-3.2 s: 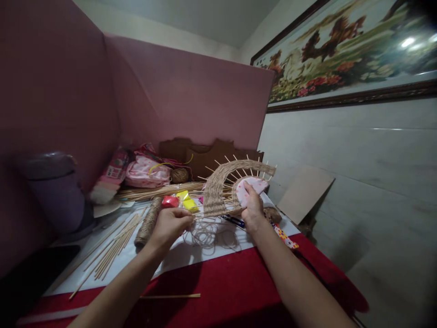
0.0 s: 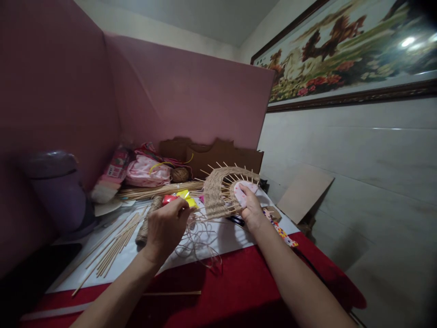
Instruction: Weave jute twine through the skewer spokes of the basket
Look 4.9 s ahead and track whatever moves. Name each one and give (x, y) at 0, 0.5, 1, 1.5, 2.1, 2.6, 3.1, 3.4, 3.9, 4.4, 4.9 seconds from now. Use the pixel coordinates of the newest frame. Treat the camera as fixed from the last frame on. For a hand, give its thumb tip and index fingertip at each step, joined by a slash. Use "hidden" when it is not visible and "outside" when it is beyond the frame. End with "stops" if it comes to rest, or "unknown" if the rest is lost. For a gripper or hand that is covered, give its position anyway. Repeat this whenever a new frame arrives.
fan-shaped jute and skewer basket: (229, 190) (223, 192) (221, 195) (219, 197) (218, 198) (218, 197) (217, 199) (215, 203) (215, 207) stops
loose jute twine strand: (198, 237) (197, 237) (191, 240) (189, 245) (188, 241) (188, 239) (188, 240) (184, 240) stops
left hand: (191, 208)/(187, 211) (196, 210)/(191, 214) (192, 208)/(186, 210) (194, 210)/(185, 213) (194, 209)/(192, 212) (190, 206)/(187, 210) (192, 207)/(190, 209) (184, 203)/(181, 203) (184, 204)/(181, 204) (186, 205)/(179, 206) (189, 205)/(186, 207)

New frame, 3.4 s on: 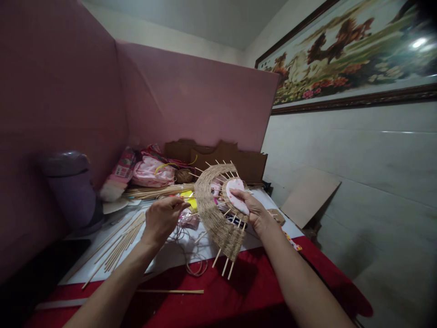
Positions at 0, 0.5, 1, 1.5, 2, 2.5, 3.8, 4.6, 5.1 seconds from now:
fan-shaped jute and skewer basket: (218, 204) (218, 208) (218, 209) (218, 209) (220, 211) (218, 217) (217, 222) stops
loose jute twine strand: (188, 240) (188, 240) (187, 239) (188, 241) (185, 241) (184, 240) (180, 239) (180, 239) (174, 239)
right hand: (230, 193)/(228, 190) (227, 195)/(227, 192) (227, 197)/(225, 195) (230, 195)/(226, 194) (231, 196)/(227, 196) (226, 203)/(222, 202) (228, 207)/(223, 205) stops

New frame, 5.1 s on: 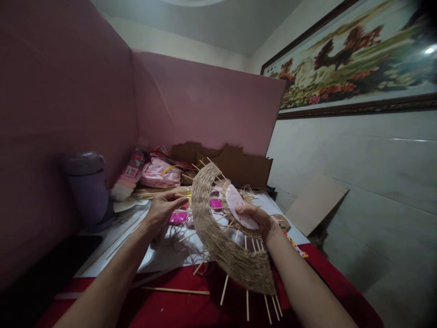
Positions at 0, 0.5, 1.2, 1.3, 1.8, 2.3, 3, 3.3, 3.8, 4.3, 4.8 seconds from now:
fan-shaped jute and skewer basket: (223, 226) (222, 232) (219, 239) (218, 240) (218, 243) (216, 247) (210, 257) (208, 259) (207, 260) (203, 261) (205, 257)
loose jute twine strand: (182, 239) (177, 234) (172, 233) (172, 234) (171, 235) (169, 235) (159, 228) (159, 227) (159, 227) (150, 231) (152, 228)
left hand: (189, 199)/(185, 203) (176, 194)/(174, 197) (176, 193)/(175, 198) (176, 194)/(175, 198) (178, 195)/(172, 198) (175, 198)/(173, 202) (171, 196)/(167, 200) (175, 198)/(171, 202) (173, 199)/(166, 201) (167, 195)/(157, 206) (169, 202)/(171, 202)
right hand: (235, 212)/(228, 208) (231, 217)/(221, 211) (226, 221)/(221, 221) (227, 222)/(221, 221) (227, 225)/(219, 220) (228, 230)/(221, 225) (224, 241)/(221, 239) (224, 242)/(221, 240) (224, 245)/(223, 241) (226, 253)/(222, 248) (229, 249)/(220, 242)

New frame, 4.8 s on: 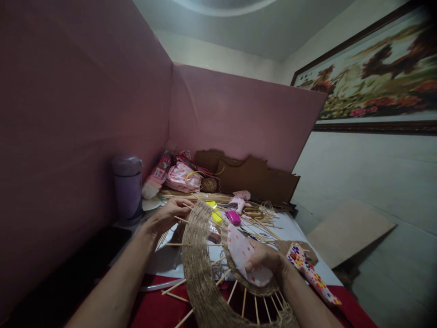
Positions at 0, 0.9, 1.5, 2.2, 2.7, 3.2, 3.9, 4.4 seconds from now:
fan-shaped jute and skewer basket: (223, 272) (218, 274) (230, 299) (234, 307) (243, 296) (248, 291) (234, 275) (234, 275)
loose jute twine strand: (177, 233) (173, 231) (180, 234) (189, 238) (195, 243) (197, 245) (190, 242) (191, 243)
left hand: (194, 210)/(194, 210) (194, 199)/(190, 200) (199, 215)/(195, 215) (210, 222)/(204, 221) (210, 221)/(209, 223) (212, 220)/(216, 220) (209, 212)/(207, 214) (209, 210)/(210, 212)
right hand: (248, 270)/(238, 259) (243, 273)/(234, 262) (265, 300)/(257, 289) (270, 311)/(260, 296) (276, 298)/(266, 286) (287, 310)/(263, 280) (263, 293)/(257, 279) (258, 286)/(256, 277)

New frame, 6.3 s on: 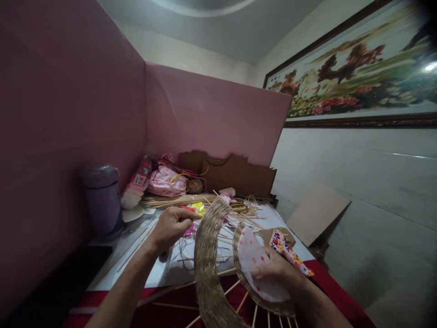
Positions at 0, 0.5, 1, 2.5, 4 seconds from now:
fan-shaped jute and skewer basket: (232, 269) (233, 270) (233, 270) (232, 260) (239, 256)
loose jute twine strand: hidden (184, 252) (185, 251) (187, 256) (196, 264)
right hand: (253, 274)/(249, 267) (255, 275)/(252, 270) (256, 276)/(250, 271) (250, 261)/(247, 259) (258, 249)/(254, 246)

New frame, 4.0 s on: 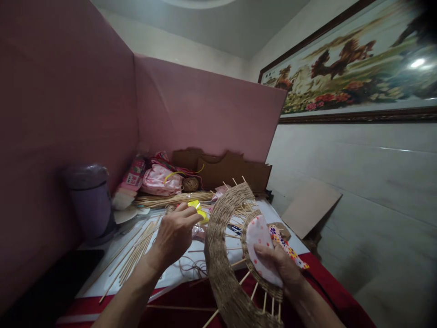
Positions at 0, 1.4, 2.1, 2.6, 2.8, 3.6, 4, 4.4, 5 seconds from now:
loose jute twine strand: (191, 264) (195, 262) (194, 261) (196, 265) (196, 265) (202, 264) (203, 264) stops
left hand: (198, 219)/(205, 222) (203, 228)/(210, 221) (204, 226)/(208, 227) (203, 227)/(208, 231) (204, 229)/(209, 233) (205, 228)/(209, 234) (204, 229)/(213, 232) (205, 230)/(213, 235) (211, 229)/(217, 237)
right hand: (254, 246)/(251, 243) (258, 250)/(254, 245) (256, 245)/(254, 241) (257, 242)/(256, 235) (255, 242)/(255, 236) (258, 240)/(258, 236) (259, 237)/(259, 235) (258, 236)/(258, 236) unknown

